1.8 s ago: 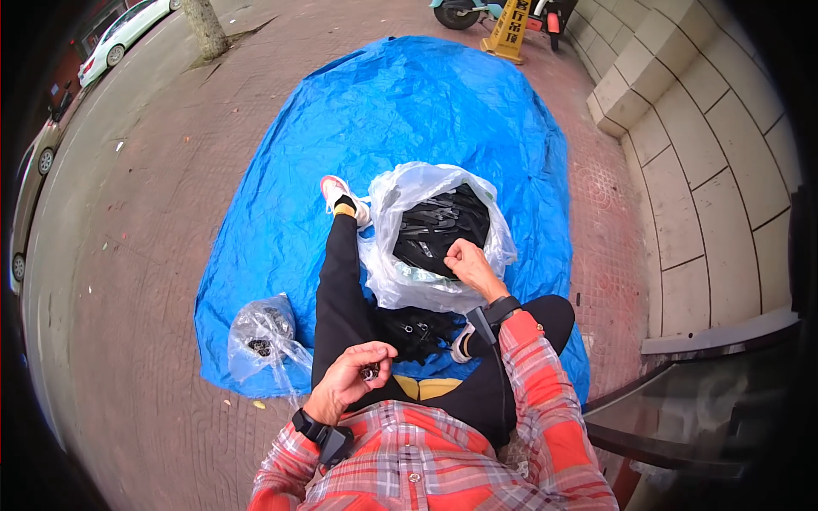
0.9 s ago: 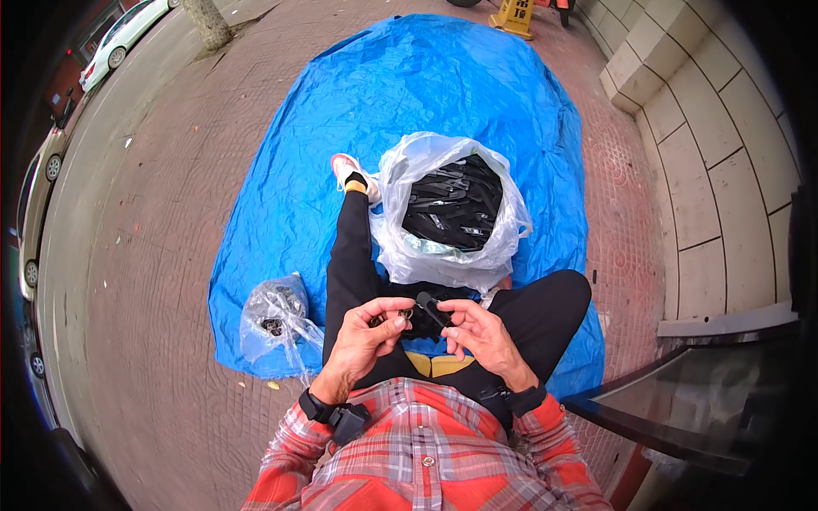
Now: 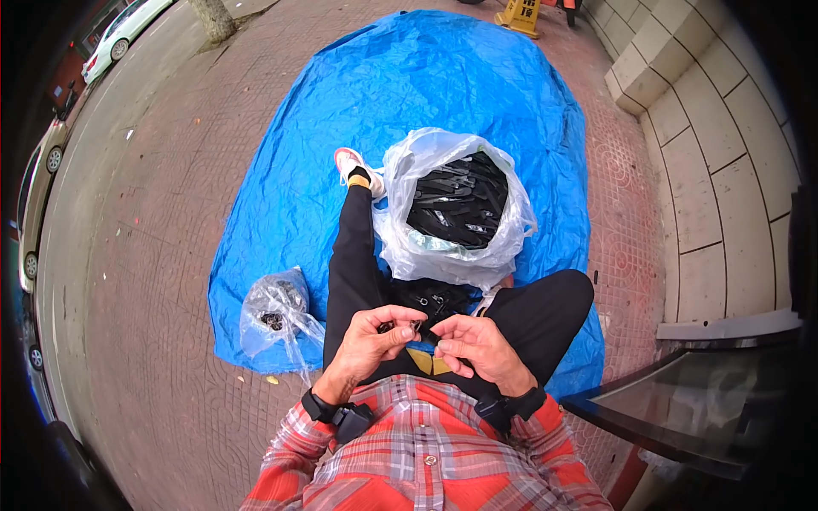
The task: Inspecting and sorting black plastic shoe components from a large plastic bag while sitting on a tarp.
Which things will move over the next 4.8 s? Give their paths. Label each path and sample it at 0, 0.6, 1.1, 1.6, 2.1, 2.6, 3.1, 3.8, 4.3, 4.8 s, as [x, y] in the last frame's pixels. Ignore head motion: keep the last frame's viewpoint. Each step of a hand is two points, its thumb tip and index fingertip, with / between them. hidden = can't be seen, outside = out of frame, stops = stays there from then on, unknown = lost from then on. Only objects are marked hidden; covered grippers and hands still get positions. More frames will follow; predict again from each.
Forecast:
black strap: [427, 333] [409, 336] [410, 319] [429, 309] [424, 307] [422, 312] [424, 316] [429, 324] [409, 319] [418, 319]
left hand: [412, 329]/[420, 314] [411, 345]/[415, 330] [416, 328]/[416, 315] [420, 317]/[417, 307] [417, 310]/[419, 301] [412, 312]/[417, 307] [415, 317]/[418, 311] [405, 315]/[416, 306] [422, 331]/[420, 310] [420, 332]/[419, 319]
right hand: [444, 342]/[432, 332] [429, 344]/[427, 346] [416, 330]/[426, 317] [423, 304]/[426, 306] [432, 296]/[424, 309] [431, 300]/[423, 313] [428, 305]/[421, 318] [421, 336]/[422, 318] [425, 332]/[424, 324] [426, 318]/[414, 317]

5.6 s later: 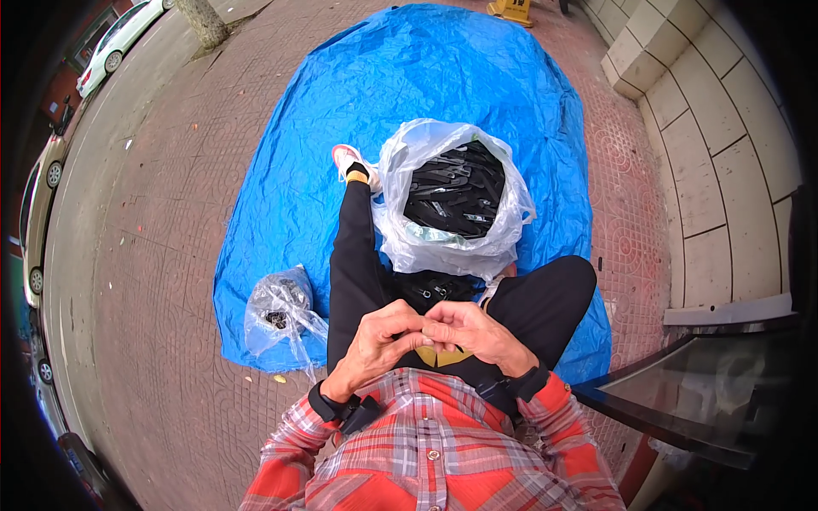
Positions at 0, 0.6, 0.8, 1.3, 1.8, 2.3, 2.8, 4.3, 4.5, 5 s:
black strap: hidden hidden hidden hidden hidden [460, 212] [485, 301] [417, 329] [411, 319] [403, 323]
handful of small metal buckles: hidden hidden hidden [381, 322] [377, 324] [389, 321] [402, 332] [391, 328] [386, 323] [384, 326]
left hand: [431, 343]/[434, 324] [420, 309]/[429, 316] [418, 309]/[427, 312] [388, 306]/[396, 300] [381, 309]/[391, 299] [391, 298]/[408, 295] [406, 309]/[417, 310] [417, 336]/[426, 322] [414, 330]/[421, 314] [415, 331]/[420, 315]
right hand: [429, 328]/[426, 328] [433, 315]/[442, 294] [434, 313]/[439, 303] [443, 300]/[444, 295] [472, 227]/[469, 217] [485, 240]/[482, 231] [488, 279]/[476, 283] [431, 333]/[429, 319] [429, 323]/[424, 312] [425, 324]/[424, 327]

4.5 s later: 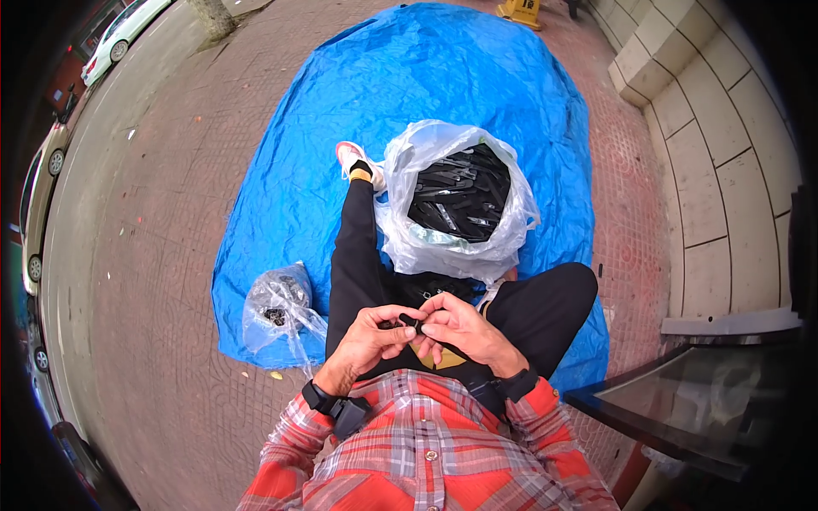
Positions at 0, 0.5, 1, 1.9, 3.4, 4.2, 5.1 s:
black strap: [412, 322] [404, 326] [409, 313] [425, 300] [433, 311] [413, 303] [431, 315]
left hand: [414, 333]/[422, 317] [415, 335]/[421, 318] [419, 316]/[419, 303] [415, 305]/[424, 294] [407, 304]/[419, 293] [417, 313]/[416, 306] [427, 323]/[427, 310]
right hand: [429, 327]/[425, 315] [426, 327]/[424, 331] [413, 312]/[424, 310] [430, 292]/[425, 301] [426, 321]/[422, 304] [429, 310]/[415, 292] [438, 310]/[436, 296]

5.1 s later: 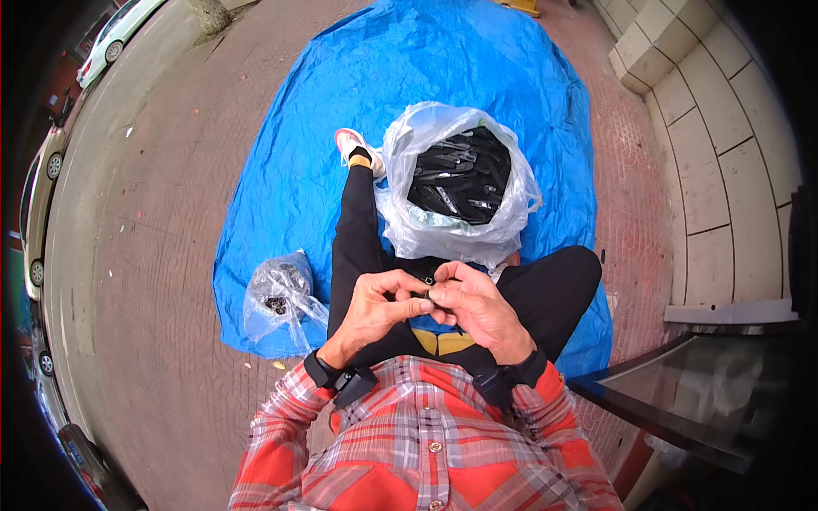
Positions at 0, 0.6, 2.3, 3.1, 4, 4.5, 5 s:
black strap: [432, 298] [429, 319] hidden hidden hidden hidden hidden
black strap: hidden hidden [476, 207] [445, 296] [419, 312] [410, 311] [411, 294]
handful of small metal buckles: [390, 296] hidden [388, 315] [402, 297] [389, 314] [386, 314] [392, 301]
left hand: [428, 306]/[428, 293] [439, 330]/[438, 302] [399, 296]/[407, 292] [407, 297]/[415, 281] [417, 321]/[422, 306] [421, 322]/[423, 308] [420, 298]/[417, 286]
right hand: [439, 292]/[437, 278] [439, 311]/[440, 325] [487, 210]/[483, 202] [456, 306]/[449, 290] [428, 317]/[433, 300] [429, 318]/[427, 320] [411, 304]/[425, 294]

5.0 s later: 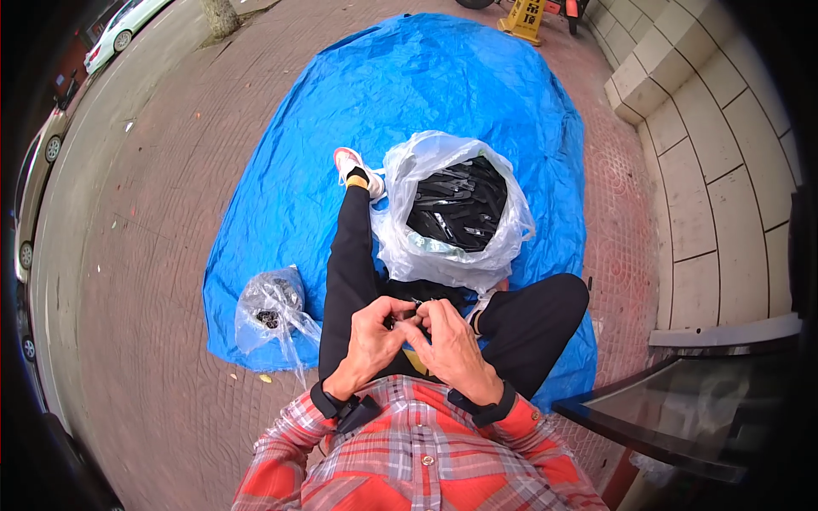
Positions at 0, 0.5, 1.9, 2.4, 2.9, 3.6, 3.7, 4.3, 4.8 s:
black strap: [409, 316] [433, 306] [426, 314] [430, 322] [410, 315] [428, 320] [423, 318] [426, 332] [426, 320]
left hand: [417, 320]/[415, 308] [421, 316]/[417, 303] [422, 314]/[424, 309] [409, 310]/[420, 304] [416, 317]/[421, 307] [426, 328]/[424, 312] [426, 328]/[424, 312] [432, 340]/[434, 324] [430, 328]/[429, 301]
right hand: [410, 325]/[423, 317] [426, 299]/[423, 307] [425, 307]/[429, 312] [417, 329]/[422, 312] [423, 320]/[427, 316] [435, 308]/[431, 308] [436, 312]/[432, 307] [435, 328]/[430, 348] [432, 314]/[430, 328]

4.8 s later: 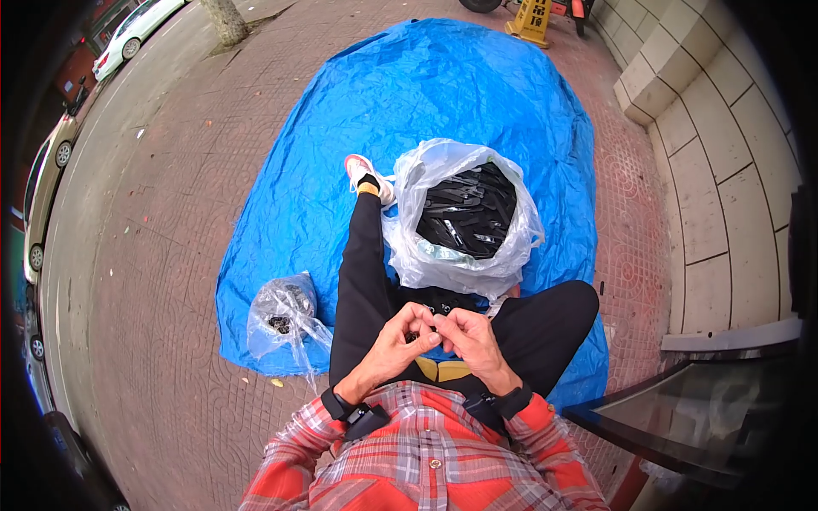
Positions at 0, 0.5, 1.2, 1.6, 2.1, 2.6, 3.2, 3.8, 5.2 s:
black strap: hidden hidden hidden [471, 231] [479, 268] [439, 329] [422, 329] [420, 338] [435, 319]
handful of small metal buckles: hidden hidden [392, 327] [407, 313] [414, 321] [399, 322] [396, 328] [400, 341] [406, 329]
left hand: [438, 335]/[437, 309] [431, 321]/[430, 320] [394, 320]/[398, 311] [410, 311]/[416, 302] [416, 315]/[423, 305] [418, 322]/[423, 312] [420, 335]/[427, 318] [433, 349]/[435, 334] [428, 320]/[435, 311]
right hand: [439, 322]/[438, 335] [438, 320]/[439, 335] [450, 232]/[457, 227] [477, 225]/[468, 218] [478, 288]/[484, 284] [446, 341]/[444, 328] [443, 344]/[440, 342] [439, 339]/[437, 340] [446, 308]/[438, 316]

